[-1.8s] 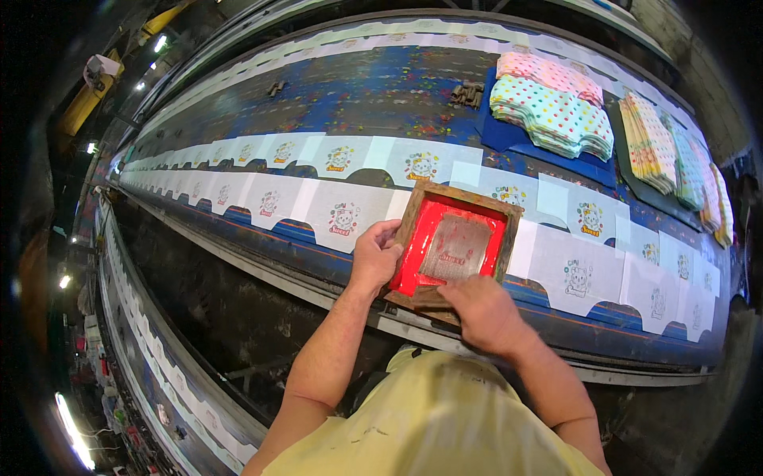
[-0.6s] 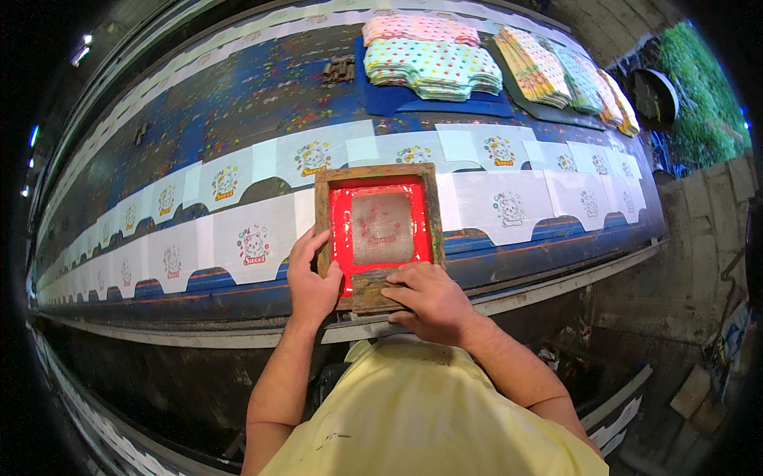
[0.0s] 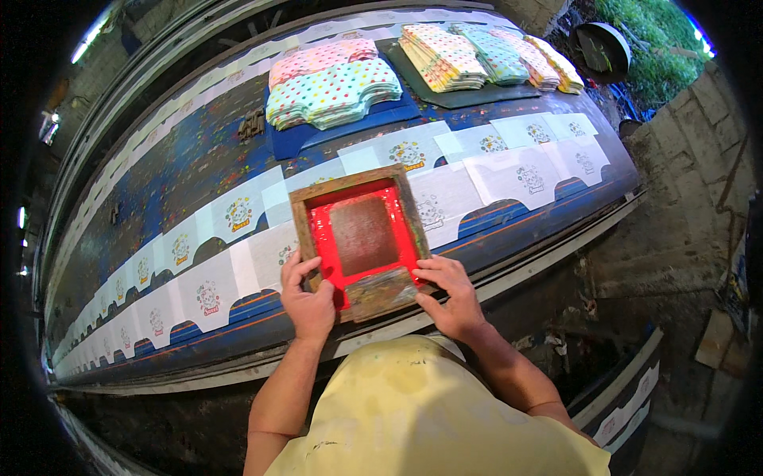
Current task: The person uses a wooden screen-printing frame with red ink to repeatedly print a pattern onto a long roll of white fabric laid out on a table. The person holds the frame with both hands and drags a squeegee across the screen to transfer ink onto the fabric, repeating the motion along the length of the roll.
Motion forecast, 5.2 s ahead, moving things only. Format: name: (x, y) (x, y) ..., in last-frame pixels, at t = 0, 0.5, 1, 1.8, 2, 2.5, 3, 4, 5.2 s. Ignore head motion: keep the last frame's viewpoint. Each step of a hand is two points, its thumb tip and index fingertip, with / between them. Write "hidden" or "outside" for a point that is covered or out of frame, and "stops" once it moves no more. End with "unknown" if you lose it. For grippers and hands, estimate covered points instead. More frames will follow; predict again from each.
wooden screen-printing frame with red ink: (361, 242) (423, 222) (427, 222) (422, 223) (417, 224) (415, 231) (421, 227) (427, 222) (530, 186)
wooden squeegee: (381, 294) (444, 268) (446, 267) (444, 265) (447, 263) (415, 194) (446, 261) (444, 269) (554, 221)
left hand: (324, 279)/(316, 261) (380, 259)/(372, 242) (388, 255)/(382, 241) (386, 258)/(381, 243) (380, 263)/(374, 245) (370, 253)/(355, 234) (378, 250)/(362, 229) (382, 260)/(373, 232) (497, 220)/(493, 201)
right hand: (418, 297)/(417, 272) (476, 273)/(478, 248) (472, 287)/(470, 265) (460, 270)/(440, 259) (463, 263)/(442, 253) (432, 201)/(414, 190) (463, 256)/(444, 250) (465, 288)/(449, 268) (575, 222)/(574, 206)

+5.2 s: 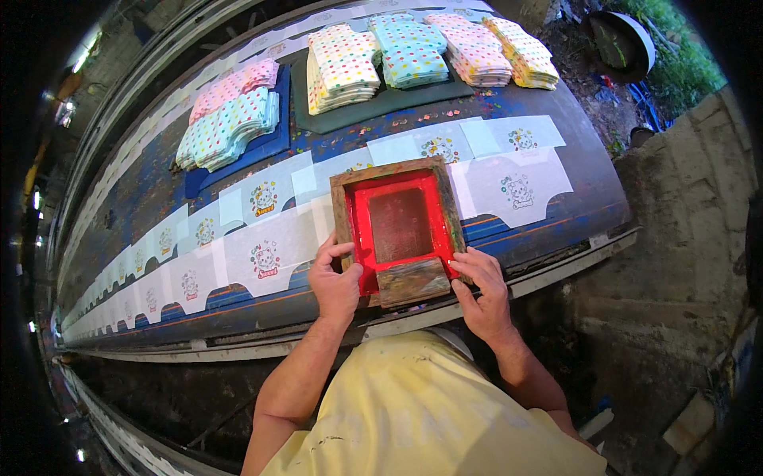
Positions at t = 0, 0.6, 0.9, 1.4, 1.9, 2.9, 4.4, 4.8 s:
wooden screen-printing frame with red ink: (397, 230) (399, 231) (403, 229) (398, 231) (393, 234) (402, 233) (517, 202) (517, 199)
wooden squeegee: (412, 282) (408, 281) (411, 261) (391, 190) (386, 197) (399, 207) (540, 246) (538, 240)
left hand: (357, 265)/(352, 245) (368, 261)/(366, 248) (367, 260)/(366, 247) (357, 266)/(354, 253) (351, 269)/(350, 259) (360, 265)/(361, 261) (476, 241)/(475, 234) (474, 235)/(474, 230)
right hand: (454, 284)/(453, 264) (434, 292)/(415, 277) (434, 263)/(414, 251) (408, 194)/(389, 183) (406, 205)/(384, 192) (420, 213)/(397, 199) (566, 254)/(567, 235) (556, 255)/(550, 241)

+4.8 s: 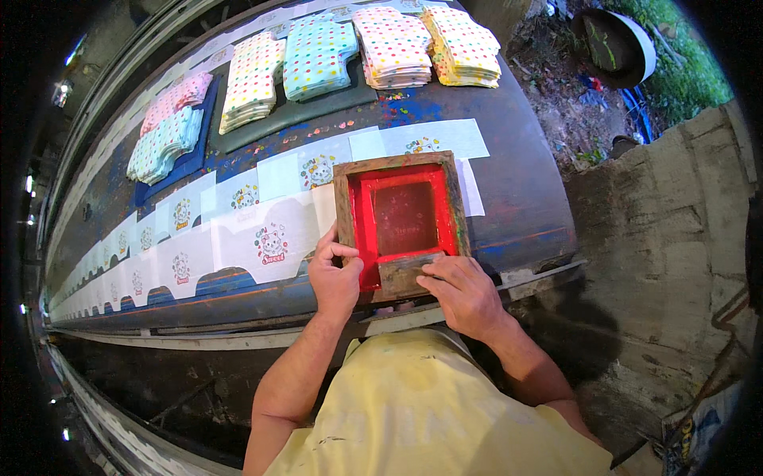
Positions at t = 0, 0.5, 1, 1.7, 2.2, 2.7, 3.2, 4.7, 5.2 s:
wooden screen-printing frame with red ink: (401, 224) (405, 222) (406, 227) (406, 224) (405, 224) (403, 222) (407, 220) (601, 198) (592, 182)
wooden squeegee: (411, 276) (419, 264) (403, 177) (415, 273) (402, 184) (412, 263) (424, 279) (615, 258) (620, 224)
left hand: (356, 258)/(353, 254) (364, 253)/(361, 250) (354, 249)/(356, 243) (356, 243)/(355, 232) (355, 245)/(353, 237) (356, 244)/(352, 230) (363, 249)/(360, 233) (597, 251)/(571, 218) (612, 235)/(574, 226)
right hand: (436, 294)/(424, 279) (438, 270)/(419, 257) (423, 182)/(406, 171) (431, 282)/(410, 267) (420, 190)/(397, 179) (425, 274)/(408, 256) (443, 292)/(441, 263) (636, 234)/(624, 202) (630, 177)/(602, 157)

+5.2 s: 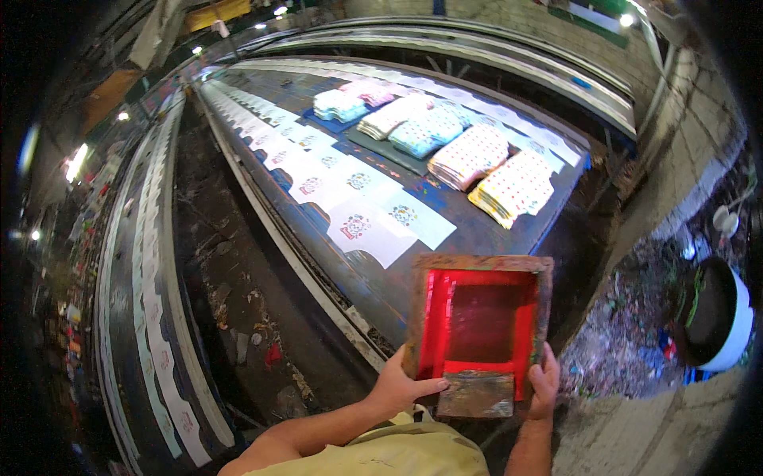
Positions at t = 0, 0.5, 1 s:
wooden screen-printing frame with red ink: (480, 327) (440, 288) (525, 241)
wooden squeegee: (476, 395) (462, 350) (549, 291)
left hand: (448, 382)/(431, 343) (427, 351)/(406, 327) (522, 288)/(496, 266)
right hand: (532, 368)/(530, 336) (495, 305)/(488, 279) (577, 257)/(561, 248)

